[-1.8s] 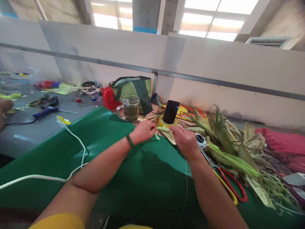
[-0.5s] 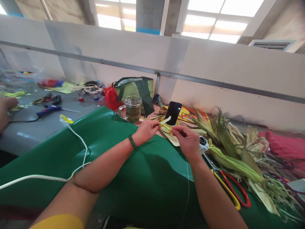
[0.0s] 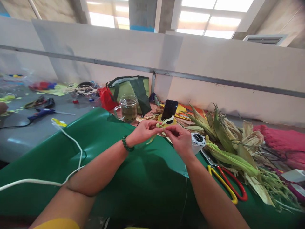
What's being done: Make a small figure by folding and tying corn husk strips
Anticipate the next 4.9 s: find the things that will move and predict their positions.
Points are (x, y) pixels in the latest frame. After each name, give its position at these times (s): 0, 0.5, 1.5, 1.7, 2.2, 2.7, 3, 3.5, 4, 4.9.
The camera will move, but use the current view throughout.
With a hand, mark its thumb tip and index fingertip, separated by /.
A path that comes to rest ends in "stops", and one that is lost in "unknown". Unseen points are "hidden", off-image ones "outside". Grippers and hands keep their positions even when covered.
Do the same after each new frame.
pale green knotted corn husk strips: (162, 126) (159, 128) (164, 131) (164, 131) (160, 128) (161, 126) (162, 130) (164, 129) (165, 130) (160, 134)
left hand: (165, 132)/(165, 128) (163, 131)/(163, 131) (167, 135)/(169, 133) (167, 136)/(167, 133) (162, 128)/(158, 126) (162, 128)/(159, 125) (164, 133)/(162, 131) (168, 132)/(165, 135) (163, 134)/(166, 135) (167, 141)/(162, 142)
right hand: (164, 129)/(164, 130) (156, 136)/(151, 138) (165, 127)/(167, 131) (165, 126)/(167, 131) (164, 136)/(161, 135) (166, 132)/(165, 127) (163, 131)/(164, 130) (165, 129)/(164, 132) (166, 126)/(165, 134) (161, 133)/(163, 133)

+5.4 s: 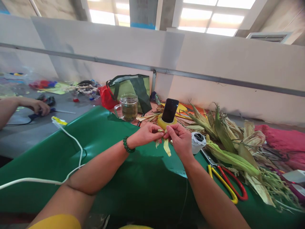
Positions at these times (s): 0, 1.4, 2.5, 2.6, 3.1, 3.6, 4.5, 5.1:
pale green knotted corn husk strips: (164, 134) (161, 132) (159, 134) (162, 138) (166, 145) (168, 143) (164, 129) (159, 123)
left hand: (168, 136)/(163, 140) (159, 133)/(156, 138) (158, 144)/(157, 145) (157, 144)/(155, 145) (163, 154)/(157, 153) (167, 149)/(165, 149) (168, 133)/(165, 134) (164, 124)/(161, 127)
right hand: (166, 125)/(167, 130) (163, 134)/(163, 139) (162, 138)/(159, 140) (163, 139)/(161, 140) (166, 128)/(167, 131) (169, 126)/(172, 132) (172, 125)/(174, 127) (153, 136)/(156, 141)

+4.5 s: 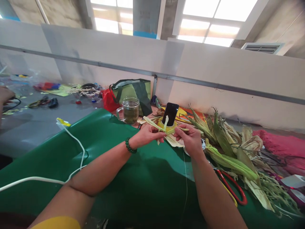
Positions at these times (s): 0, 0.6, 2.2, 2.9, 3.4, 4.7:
pale green knotted corn husk strips: (165, 132) (160, 126) (167, 139) (164, 136) (160, 129) (161, 132)
left hand: (169, 136)/(166, 137) (166, 127)/(162, 130) unknown
right hand: (173, 128)/(175, 130) (155, 138)/(157, 144) (167, 134)/(166, 138) (169, 132)/(169, 133) (165, 137)/(170, 144) (168, 130)/(167, 135)

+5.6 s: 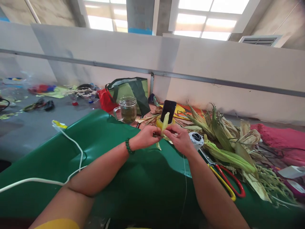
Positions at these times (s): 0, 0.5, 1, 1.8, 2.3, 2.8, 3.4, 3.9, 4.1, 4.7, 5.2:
pale green knotted corn husk strips: (162, 132) (164, 126) (164, 127) (162, 132) (162, 133) (163, 137) (164, 142) (161, 135) (161, 136) (158, 133) (158, 127)
left hand: (162, 138)/(161, 139) (158, 117)/(159, 123) (166, 131)/(160, 138) (165, 134)/(157, 137) (164, 136)/(160, 140) unknown
right hand: (162, 132)/(163, 135) (165, 127)/(164, 128) (165, 126)/(166, 131) (160, 136)/(165, 143) (166, 129)/(167, 133) (162, 132)/(167, 139) (163, 131)/(167, 138) (163, 137)/(167, 144) (164, 136)/(169, 144) (177, 122)/(176, 129) (152, 138)/(161, 148)

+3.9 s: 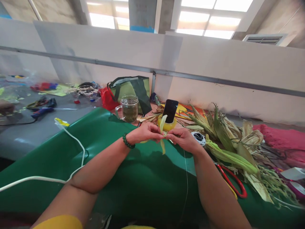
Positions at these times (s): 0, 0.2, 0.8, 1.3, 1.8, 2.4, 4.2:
pale green knotted corn husk strips: (163, 134) (163, 135) (160, 132) (160, 126) (159, 126) (162, 131) (158, 125)
left hand: (167, 140)/(164, 140) (166, 141)/(160, 142) (166, 130)/(163, 136) (166, 127)/(163, 126) (166, 130)/(164, 128) (166, 131)/(163, 134) (161, 124)/(161, 124)
right hand: (164, 136)/(169, 143) (166, 135)/(170, 143) (179, 121)/(178, 128) (154, 137)/(162, 147) (164, 129)/(164, 129) (170, 127)/(164, 125) unknown

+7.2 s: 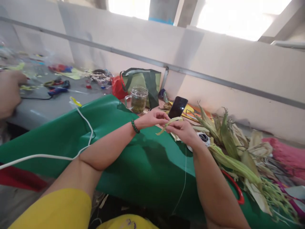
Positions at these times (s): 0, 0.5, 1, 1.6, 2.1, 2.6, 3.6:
pale green knotted corn husk strips: (168, 123) (169, 118) (171, 127) (169, 130) (166, 116) (165, 119) (164, 115)
left hand: (170, 121)/(168, 120) (170, 113)/(169, 119) (171, 131)/(169, 134) (170, 135)/(167, 138) (158, 116)/(156, 122) (171, 125)/(171, 123) (168, 116)/(167, 116)
right hand: (166, 126)/(166, 130) (167, 121)/(165, 126) (170, 121)/(171, 126) (171, 120)/(173, 122) (180, 119)/(177, 120) (166, 121)/(167, 122) (168, 122)/(166, 121)

